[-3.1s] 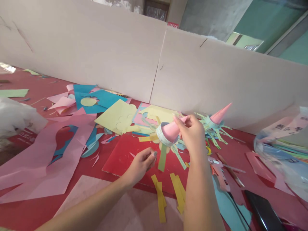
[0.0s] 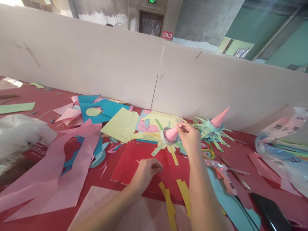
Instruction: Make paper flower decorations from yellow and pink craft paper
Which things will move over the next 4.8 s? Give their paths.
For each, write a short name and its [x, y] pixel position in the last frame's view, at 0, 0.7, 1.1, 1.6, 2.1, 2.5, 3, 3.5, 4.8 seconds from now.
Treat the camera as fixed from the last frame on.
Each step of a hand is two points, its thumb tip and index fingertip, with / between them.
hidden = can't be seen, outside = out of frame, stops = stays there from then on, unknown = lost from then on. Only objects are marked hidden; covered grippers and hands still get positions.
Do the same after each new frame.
pink paper cone decoration with yellow and green strips: [169, 136] [165, 129] [165, 129] [165, 129] [165, 129] [165, 129] [166, 127] [192, 107] [224, 116]
left hand: [160, 168]/[163, 170] [159, 171]/[162, 169] [162, 164]/[163, 163] [168, 173]/[175, 174] [164, 169]/[165, 169] [156, 155]/[157, 155] [159, 160]/[165, 157] [162, 164]/[166, 159] [160, 169]/[167, 170]
right hand: [177, 127]/[176, 127] [175, 136]/[172, 132] [168, 156]/[154, 162] [177, 159]/[166, 159] [172, 161]/[165, 154] [173, 163]/[165, 160] [172, 119]/[176, 117] [203, 100]/[201, 105] [161, 141]/[158, 140]

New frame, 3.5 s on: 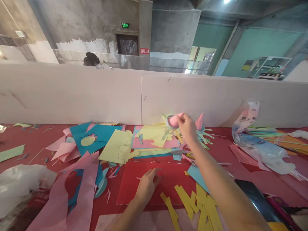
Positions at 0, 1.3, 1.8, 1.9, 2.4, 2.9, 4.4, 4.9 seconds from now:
pink paper cone decoration with yellow and green strips: [173, 122] [199, 122] stops
pale yellow paper sheet with flower outline: [117, 147] [117, 147] [117, 147] [117, 147] [125, 139] [159, 152] [168, 145] [166, 146]
left hand: [159, 176]/[162, 171] [159, 181]/[165, 180] [127, 159]/[123, 153] [118, 160]/[109, 155] [132, 160]/[127, 149] [157, 183]/[169, 170] [135, 160]/[135, 157] [134, 160]/[134, 152]
right hand: [178, 116]/[179, 119] [155, 154]/[153, 154] [156, 156]/[154, 156] [156, 156]/[154, 156] [156, 154]/[154, 150] [165, 164]/[162, 168] [179, 158]/[175, 155] [178, 158]/[174, 156]

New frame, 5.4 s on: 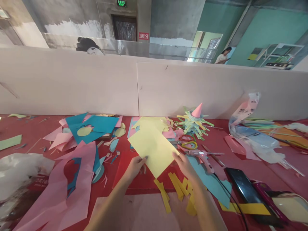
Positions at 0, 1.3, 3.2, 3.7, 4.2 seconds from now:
pale yellow paper sheet with flower outline: [154, 148] [149, 145] [137, 138] stops
wide dark yellow paper strip: [246, 209] [246, 209] [246, 209] [246, 209] [255, 204]
left hand: [148, 156]/[148, 162] [144, 153]/[145, 160] [142, 152]/[142, 154] stops
right hand: [173, 152]/[170, 152] [186, 144]/[183, 139] [261, 213]/[267, 222] unknown

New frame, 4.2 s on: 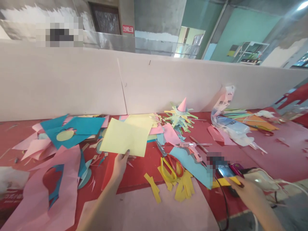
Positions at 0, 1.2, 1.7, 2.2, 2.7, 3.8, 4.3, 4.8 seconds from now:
pale yellow paper sheet with flower outline: [126, 137] [125, 138] [125, 138] [125, 137] [124, 137] [152, 148] [156, 151] [153, 145]
scissors with yellow and red handles: [167, 163] [164, 160] [164, 159] [164, 159] [164, 162] [169, 168] [175, 165] [180, 161]
wide dark yellow paper strip: [228, 182] [170, 132] stops
left hand: [131, 150]/[131, 152] [130, 150]/[130, 152] [130, 150]/[131, 152] [130, 150]/[131, 152] [130, 150]/[132, 152] [141, 158]/[143, 148] [136, 161]/[147, 146] [133, 149]/[119, 138]
right hand: [227, 173]/[232, 179] [163, 164]/[168, 161] [165, 163]/[165, 163] [172, 170]/[167, 158] [167, 167]/[170, 152] [163, 162]/[162, 160] unknown

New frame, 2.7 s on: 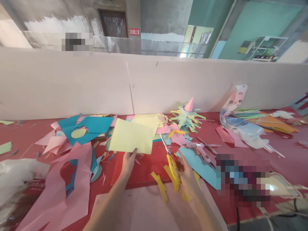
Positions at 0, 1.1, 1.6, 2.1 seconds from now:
pale yellow paper sheet with flower outline: [132, 136] [160, 147] [163, 150] [160, 145]
scissors with yellow and red handles: [171, 162] [177, 167] [182, 164] [187, 161]
left hand: [138, 148]/[139, 150] [149, 156]/[151, 147] [143, 159]/[155, 145] [141, 147]/[128, 137]
right hand: [174, 166]/[177, 152] [171, 161]/[170, 160] unknown

